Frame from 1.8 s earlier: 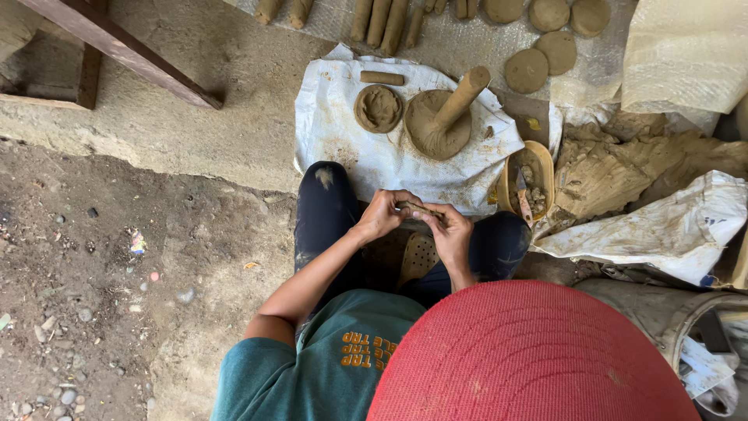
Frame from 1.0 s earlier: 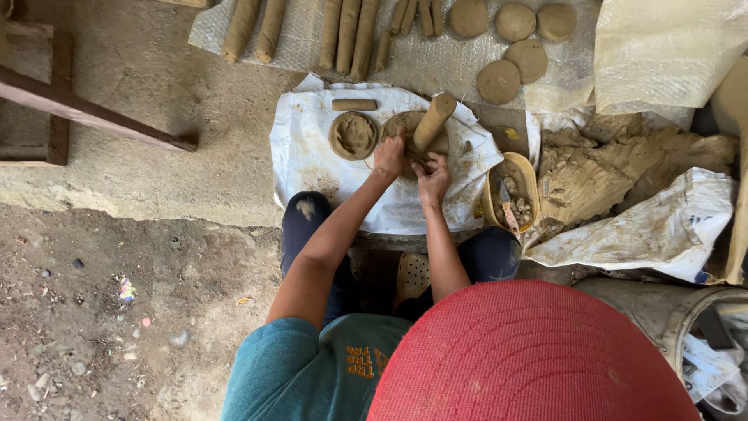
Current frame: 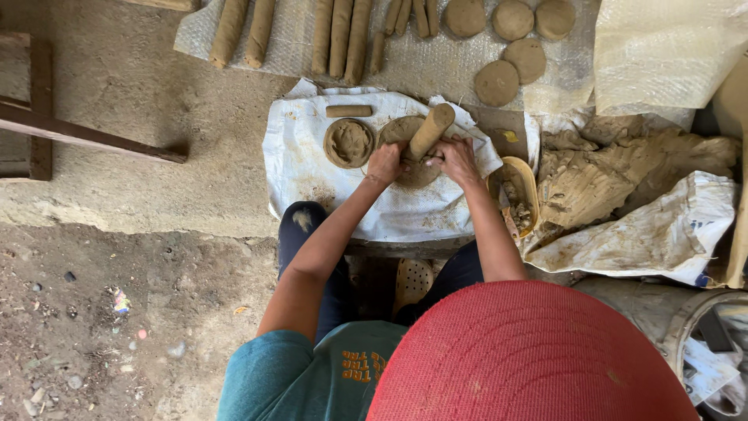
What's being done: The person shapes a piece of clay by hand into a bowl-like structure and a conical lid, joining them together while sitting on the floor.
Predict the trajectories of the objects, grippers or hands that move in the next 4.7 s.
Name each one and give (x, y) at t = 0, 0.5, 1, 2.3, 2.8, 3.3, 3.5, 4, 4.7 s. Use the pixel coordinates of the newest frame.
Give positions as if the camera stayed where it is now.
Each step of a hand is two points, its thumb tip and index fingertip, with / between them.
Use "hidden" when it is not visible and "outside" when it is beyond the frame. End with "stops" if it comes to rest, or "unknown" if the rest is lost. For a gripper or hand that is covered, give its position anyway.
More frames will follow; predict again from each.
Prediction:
left hand: (409, 169)/(401, 149) (396, 165)/(394, 136) (397, 152)/(425, 105) (407, 166)/(410, 129) (401, 164)/(415, 129) (394, 129)/(400, 99) (378, 118)/(377, 87) (380, 141)/(381, 112) (405, 151)/(405, 109)
right hand: (427, 165)/(434, 154) (426, 161)/(431, 119) (430, 157)/(423, 119) (417, 160)/(427, 151) (411, 161)/(431, 143) (402, 158)/(437, 125) (406, 152)/(438, 122) (411, 156)/(434, 126) (424, 155)/(431, 134)

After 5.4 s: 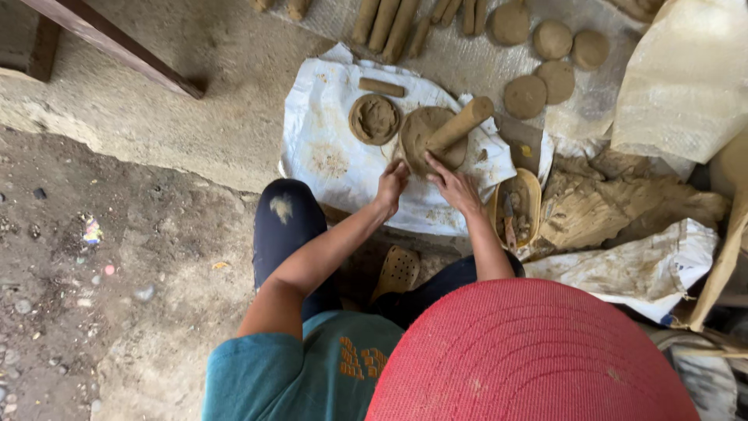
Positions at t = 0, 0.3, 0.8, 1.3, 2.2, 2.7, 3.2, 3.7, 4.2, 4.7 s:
left hand: (400, 162)/(401, 158) (396, 161)/(402, 157) (396, 162)/(406, 158) (391, 150)/(396, 144) (387, 149)/(396, 144) (392, 160)/(403, 155) (395, 170)/(401, 168) (393, 171)/(396, 168) (402, 124)/(403, 115) (382, 108)/(383, 100)
right hand: (428, 178)/(428, 154) (425, 178)/(423, 155) (432, 170)/(435, 152) (425, 169)/(430, 148) (413, 150)/(418, 141) (440, 171)/(439, 145) (441, 183)/(436, 161) (434, 191)/(428, 174) (443, 167)/(462, 154) (441, 167)/(471, 160)

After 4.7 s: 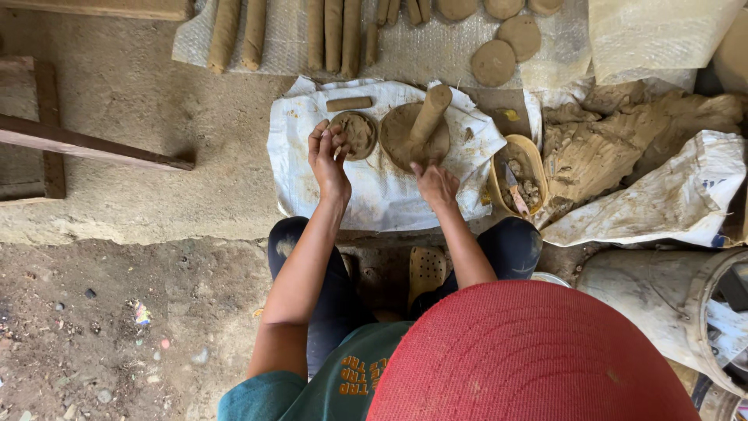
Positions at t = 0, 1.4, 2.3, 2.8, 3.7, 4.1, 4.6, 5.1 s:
left hand: (326, 134)/(326, 125) (336, 137)/(342, 131) (338, 139)/(343, 134) (345, 136)/(351, 131) (337, 133)/(344, 128) (334, 135)/(340, 130) (326, 134)/(332, 129) (346, 134)/(348, 123)
right hand: (412, 164)/(441, 146) (395, 169)/(433, 146) (427, 180)/(409, 155) (420, 192)/(405, 171) (433, 167)/(432, 158) (405, 179)/(402, 182) (381, 165)/(385, 144) (435, 162)/(446, 161)

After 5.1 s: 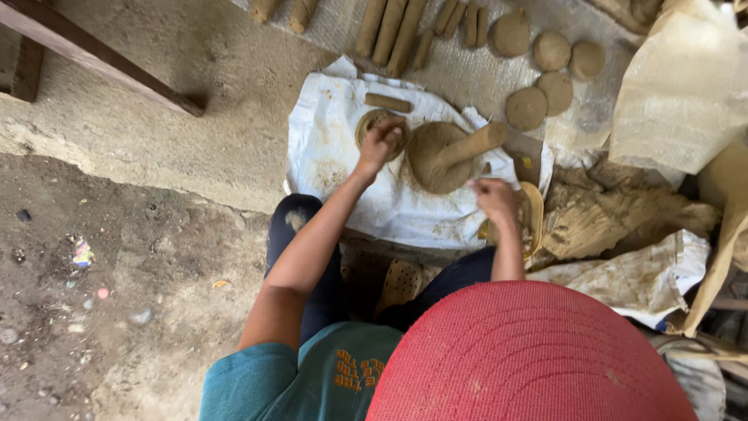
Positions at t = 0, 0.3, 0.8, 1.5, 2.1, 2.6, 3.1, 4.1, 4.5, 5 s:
clay disc with thick stem: (448, 156) (448, 156) (448, 156) (448, 156) (448, 156) (448, 156) (448, 156) (473, 129) (476, 133) (475, 136)
left hand: (399, 130)/(404, 119) (424, 111)/(425, 101) (426, 104)/(419, 96) (422, 84)/(417, 85) (426, 83)/(417, 84) (433, 67)/(430, 57) (442, 217)/(443, 215) (416, 230)/(410, 196) stops
right hand: (467, 183)/(475, 185) (457, 138)/(464, 116) (451, 130)/(437, 135) (447, 112)/(433, 123) (457, 104)/(445, 125) (548, 215)/(552, 198) (528, 206)/(539, 206) (451, 135)/(456, 118) (456, 141)/(465, 127) (462, 147)/(471, 134)

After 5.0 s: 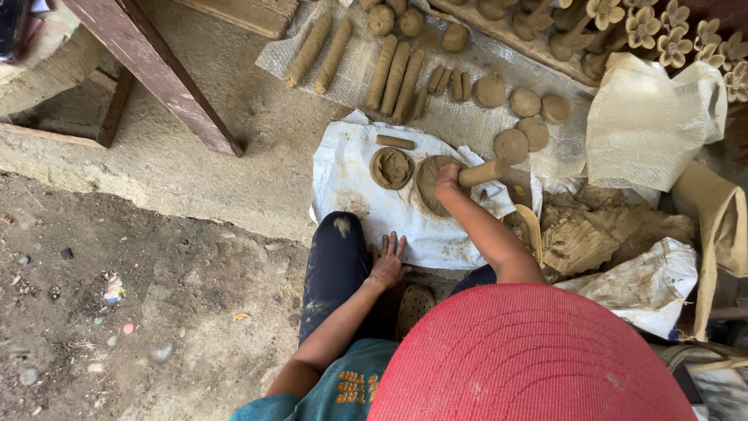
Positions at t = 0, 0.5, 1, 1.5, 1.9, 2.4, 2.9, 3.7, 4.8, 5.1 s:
clay disc with thick stem: (451, 182) (464, 187) (470, 192) (496, 174) (517, 126) (512, 133) (462, 159) (455, 165) stops
left hand: (410, 268)/(402, 236) (410, 267)/(401, 234) (442, 225)/(432, 204) (483, 230)/(475, 185) (497, 173)/(480, 153) (495, 172)/(500, 150) (459, 180)/(461, 164) stops
right hand: (441, 190)/(447, 179) (459, 194)/(463, 185) (468, 207)/(484, 190) (488, 175)/(499, 164) (502, 133)/(499, 125) (513, 134)/(506, 118) (470, 159)/(465, 144) (506, 184)/(496, 169) (444, 197)/(460, 158) (451, 192)/(462, 161)

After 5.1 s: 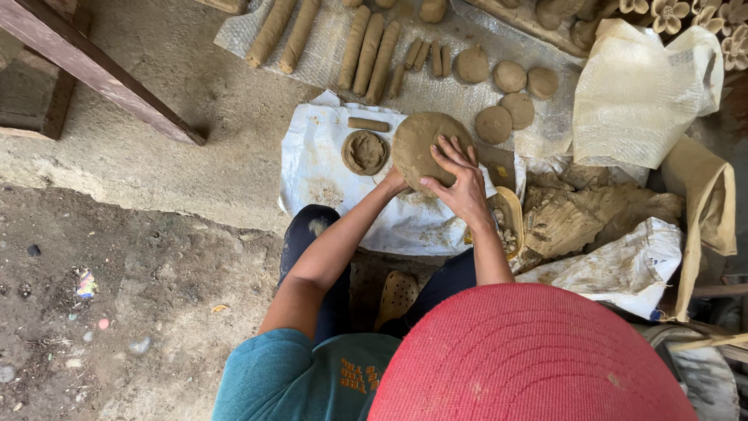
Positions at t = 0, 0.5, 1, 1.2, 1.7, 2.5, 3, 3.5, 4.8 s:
right hand: (421, 183)/(433, 149) (423, 173)/(433, 152) (430, 154)/(437, 147) (432, 158)/(437, 150) (421, 158)/(431, 145) (437, 162)/(441, 133) (440, 165)/(438, 129) (442, 165)/(434, 130) (442, 157)/(447, 135)

